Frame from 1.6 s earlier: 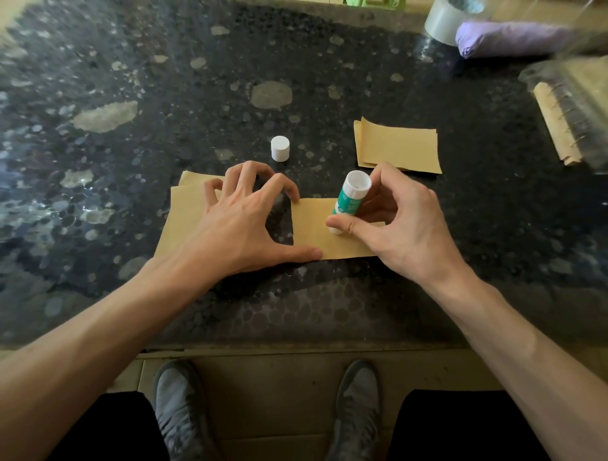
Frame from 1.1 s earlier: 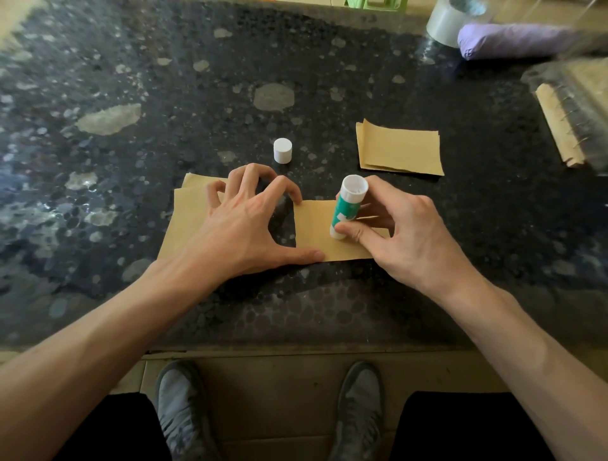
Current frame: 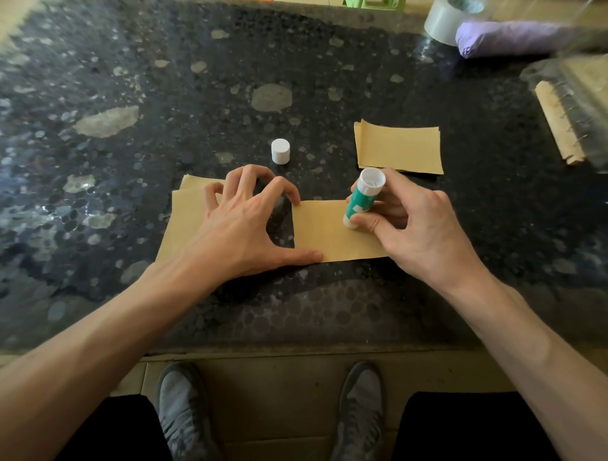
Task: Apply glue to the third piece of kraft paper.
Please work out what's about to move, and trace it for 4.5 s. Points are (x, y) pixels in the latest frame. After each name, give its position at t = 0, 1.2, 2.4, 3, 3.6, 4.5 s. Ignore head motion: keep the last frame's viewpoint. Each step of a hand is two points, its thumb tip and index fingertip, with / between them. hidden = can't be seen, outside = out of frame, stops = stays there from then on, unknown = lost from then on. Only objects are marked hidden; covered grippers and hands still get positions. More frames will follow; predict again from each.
green and white glue stick: (362, 198) (354, 180) (367, 206) (368, 204) (370, 191) (369, 183)
right hand: (350, 219)/(358, 185) (340, 199)/(351, 172) (351, 223)/(360, 195) (350, 223)/(367, 202) (358, 210)/(367, 179) (357, 198)/(373, 178)

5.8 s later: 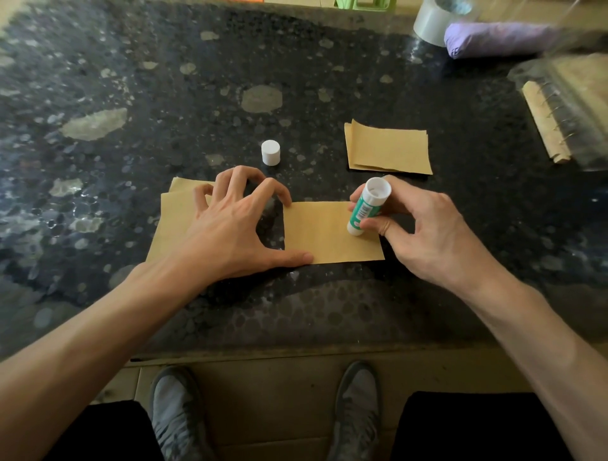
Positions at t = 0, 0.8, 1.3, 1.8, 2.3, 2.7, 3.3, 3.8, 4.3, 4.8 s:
green and white glue stick: (367, 206) (374, 195) (372, 186) (369, 185) (377, 212) (376, 214) (383, 200) (382, 190) (383, 182) (383, 178)
right hand: (358, 216)/(355, 194) (361, 209)/(372, 186) (358, 200)/(371, 178) (364, 194)/(367, 177) (365, 227)/(370, 198) (367, 229)/(369, 201) (369, 216)/(383, 189) (370, 206)/(384, 183) (371, 197)/(384, 173) (371, 192)/(384, 172)

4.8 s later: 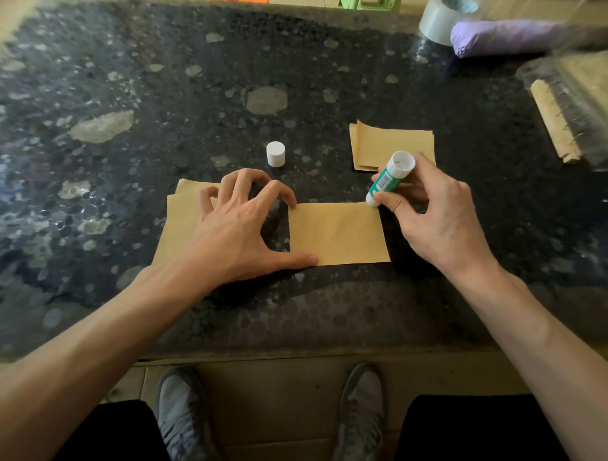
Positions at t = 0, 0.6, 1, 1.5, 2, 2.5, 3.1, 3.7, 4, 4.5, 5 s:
green and white glue stick: (389, 180) (398, 193) (384, 194) (388, 204) (391, 211) (385, 212) (369, 209) (353, 208) (343, 207) (328, 207) (316, 207)
right hand: (376, 193)/(390, 173) (388, 208)/(395, 174) (372, 209)/(384, 187) (376, 220)/(378, 193) (375, 231)/(391, 206) (375, 231)/(376, 202) (357, 231)/(366, 200) (336, 230)/(352, 196) (328, 229)/(345, 196) (313, 227)/(328, 196) (307, 226)/(316, 200)

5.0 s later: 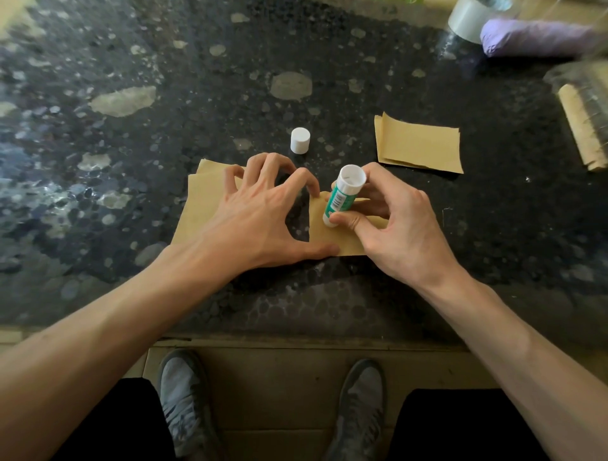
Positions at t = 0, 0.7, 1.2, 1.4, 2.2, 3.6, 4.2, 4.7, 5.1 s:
green and white glue stick: (341, 197) (330, 194) (326, 197) (327, 200) (325, 215) (340, 198) (337, 199) (338, 207) (336, 212)
left hand: (339, 249)/(316, 191) (340, 246)/(316, 187) (326, 260)/(318, 186) (319, 261)/(317, 187) (295, 207)/(319, 180) (317, 226)/(321, 186) (318, 232)/(320, 185) stops
right hand: (331, 215)/(341, 189) (320, 211)/(330, 185) (312, 214)/(327, 186) (314, 215)/(327, 190) (326, 230)/(319, 204) (333, 215)/(330, 186) (326, 217)/(329, 189) (320, 228)/(335, 199) (322, 235)/(331, 204)

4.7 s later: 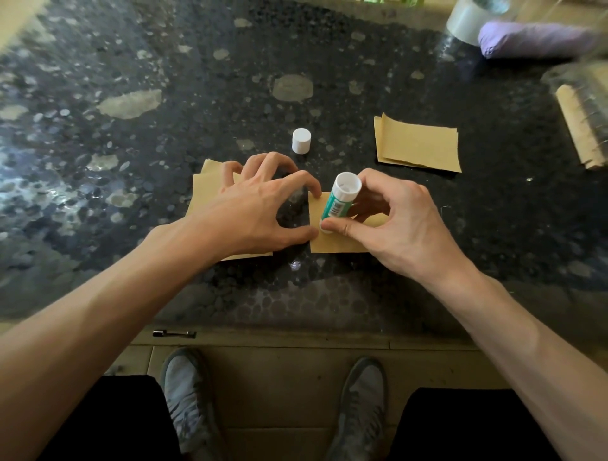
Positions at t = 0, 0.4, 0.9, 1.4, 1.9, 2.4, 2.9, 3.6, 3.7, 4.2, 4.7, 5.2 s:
green and white glue stick: (338, 204) (337, 209) (337, 219) (336, 224) (363, 188) (343, 198) (341, 207) (346, 223) (346, 225) (362, 188) (324, 194) (323, 199)
left hand: (321, 230)/(321, 184) (321, 229)/(322, 184) (320, 228)/(322, 184) (321, 228)/(321, 186) (319, 227)/(321, 186) (320, 228)/(323, 186) (319, 228)/(321, 185) (318, 238)/(321, 187) (318, 239)/(322, 186) (315, 238)/(321, 190) (323, 254)/(317, 181) (318, 261)/(315, 183)
right hand: (321, 224)/(336, 196) (323, 231)/(332, 202) (327, 238)/(327, 208) (323, 249)/(327, 212) (348, 203)/(351, 178) (323, 217)/(339, 191) (331, 227)/(330, 196) (333, 247)/(333, 203) (335, 249)/(331, 210) (349, 206)/(345, 180) (314, 206)/(318, 180) (334, 208)/(315, 188)

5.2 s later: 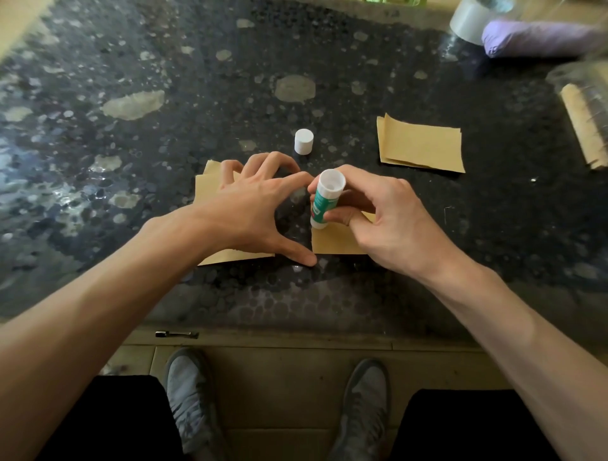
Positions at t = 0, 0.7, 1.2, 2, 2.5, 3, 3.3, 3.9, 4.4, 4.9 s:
green and white glue stick: (325, 200) (327, 210) (327, 221) (392, 184) (349, 197) (353, 209) (352, 214) (356, 223) (353, 196) (357, 204)
left hand: (320, 263)/(317, 183) (318, 270)/(321, 187) (318, 269)/(324, 189) (322, 233)/(325, 193) (320, 237)/(324, 187) stops
right hand: (336, 210)/(317, 189) (320, 222)/(322, 201) (322, 237)/(323, 214) (386, 185)/(389, 171) (338, 211)/(343, 183) (346, 225)/(342, 195) (337, 232)/(345, 199) (351, 237)/(346, 213) (340, 210)/(345, 185) (347, 218)/(342, 194)

